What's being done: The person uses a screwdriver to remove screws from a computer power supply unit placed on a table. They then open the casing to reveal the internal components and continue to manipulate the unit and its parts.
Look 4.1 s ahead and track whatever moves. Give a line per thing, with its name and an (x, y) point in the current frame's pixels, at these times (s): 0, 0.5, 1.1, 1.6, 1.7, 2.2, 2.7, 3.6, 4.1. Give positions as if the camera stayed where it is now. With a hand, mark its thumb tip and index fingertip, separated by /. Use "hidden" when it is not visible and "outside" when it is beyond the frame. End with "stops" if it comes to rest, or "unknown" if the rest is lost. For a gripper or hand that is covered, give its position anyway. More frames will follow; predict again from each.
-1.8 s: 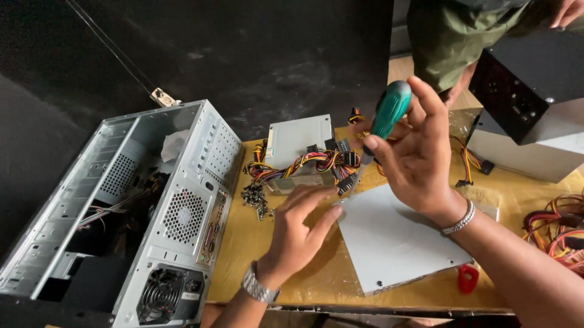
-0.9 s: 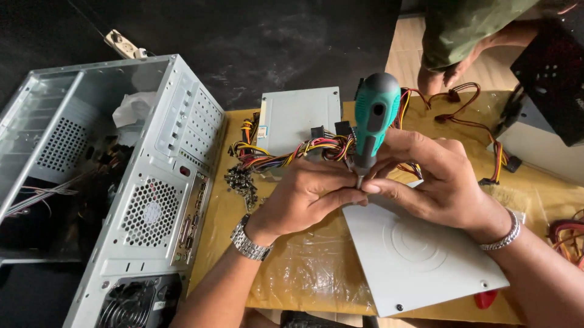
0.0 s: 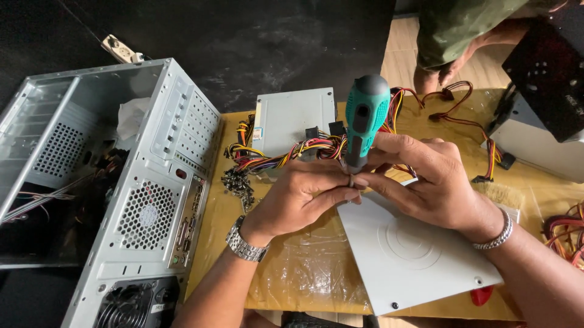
green-handled screwdriver: (362, 133) (378, 151) (374, 149) (349, 146) (348, 143) (353, 143) (352, 153) (349, 155) (343, 156)
left hand: (356, 195)/(365, 187) (361, 198)/(359, 198) (360, 201)/(347, 199) (353, 201)/(339, 200) (354, 200)/(332, 200) (356, 203)/(330, 199) (355, 199)/(341, 196) stops
right hand: (358, 184)/(370, 146) (358, 195)/(364, 159) (385, 185)/(401, 108) (332, 155)/(333, 91) (338, 144)/(324, 91) (331, 139)/(334, 88) (357, 164)/(332, 114) (353, 150)/(325, 107) (340, 151)/(334, 129)

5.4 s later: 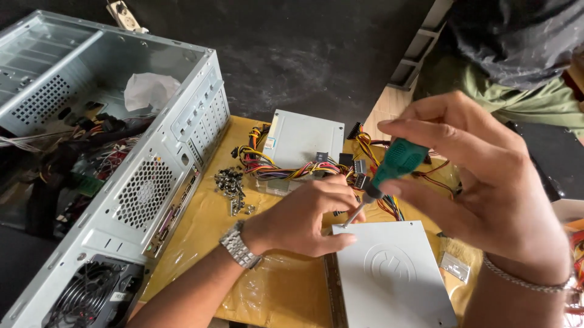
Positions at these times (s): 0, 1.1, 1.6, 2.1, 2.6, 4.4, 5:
green-handled screwdriver: (385, 175) (438, 159) (520, 155) outside outside outside hidden
left hand: (355, 237)/(355, 232) (356, 227)/(346, 225) (361, 224)/(345, 230) (343, 216)/(340, 233) (346, 220)/(345, 235) (268, 243)/(268, 246) outside
right hand: (386, 186)/(387, 127) (462, 158)/(512, 100) (515, 136)/(569, 88) outside outside outside outside

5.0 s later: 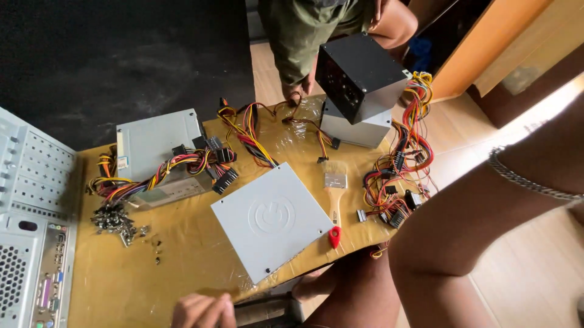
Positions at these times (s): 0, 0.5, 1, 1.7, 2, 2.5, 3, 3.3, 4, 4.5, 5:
green-handled screwdriver: hidden hidden (363, 276) (237, 289) (236, 285) (238, 284) (255, 281) (273, 265) (235, 264) (237, 262) (246, 247)
small black screw: (267, 271) (267, 271) (267, 271) (267, 271) (267, 271) (264, 271) (272, 268) (279, 264) (265, 270) (264, 270) (269, 267)
left hand: (230, 305)/(226, 316) (377, 262)/(418, 280) (286, 315)/(260, 286) (242, 294)/(241, 276) (244, 294)/(244, 278) (245, 294)/(243, 278) (242, 292)/(240, 278) (243, 293)/(241, 277) (244, 293)/(244, 275) stops

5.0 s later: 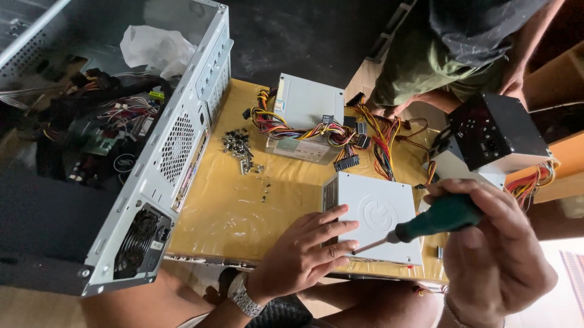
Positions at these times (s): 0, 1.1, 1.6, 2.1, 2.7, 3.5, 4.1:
green-handled screwdriver: (418, 227) (423, 235) (422, 245) (423, 243) (448, 248) (541, 272) (422, 215)
small black screw: (353, 252) (350, 251) (349, 251) (347, 249) (336, 250) hidden hidden
left hand: (347, 262)/(356, 247) (348, 259)/(357, 248) (349, 260)/(356, 248) (363, 255)/(357, 250) (360, 253)/(360, 253) (354, 242)/(347, 245) (300, 221)/(290, 198)
right hand: (468, 234)/(479, 194) (450, 250)/(484, 202) (440, 263)/(480, 214) (441, 271)/(484, 209) (472, 270)/(529, 226) (575, 278)/outside (419, 217)/(436, 219)

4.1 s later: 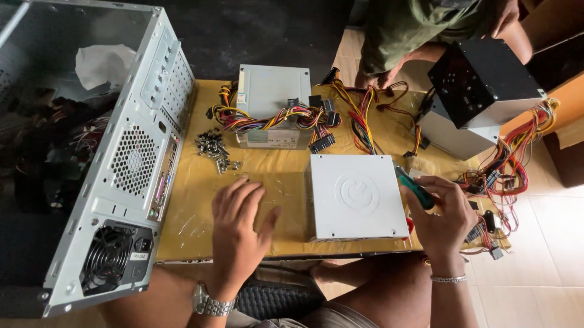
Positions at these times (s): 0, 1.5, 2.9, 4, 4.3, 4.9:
green-handled screwdriver: (409, 185) (393, 198) stops
grey metal power supply cover: (357, 195) (412, 138) (391, 141) stops
black power socket with wire: hidden hidden (451, 246) (414, 286) (417, 289) (381, 245)
left hand: (279, 211)/(266, 190) (375, 241)/(371, 189) (386, 253)/(383, 237) (416, 258)/(413, 246) (409, 256)/(410, 245) (410, 258)/(409, 231)
right hand: (407, 187)/(424, 187) (450, 169)/(453, 177) (459, 255)/(466, 243) (420, 295)/(422, 291) (423, 296)/(422, 291) (387, 255)/(388, 248)

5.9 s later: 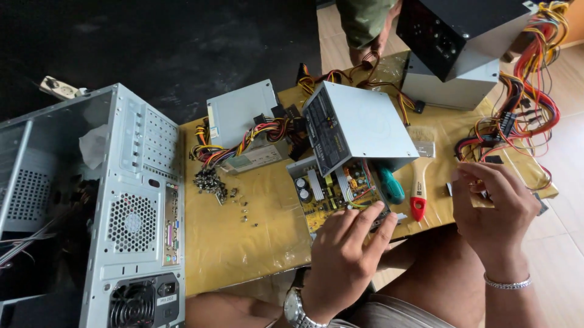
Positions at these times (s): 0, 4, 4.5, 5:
green-handled screwdriver: (388, 182) hidden (258, 227) (275, 226)
left hand: (391, 229)/(393, 213) (217, 205)/(202, 188) (215, 204)/(205, 195) (215, 204)/(207, 196)

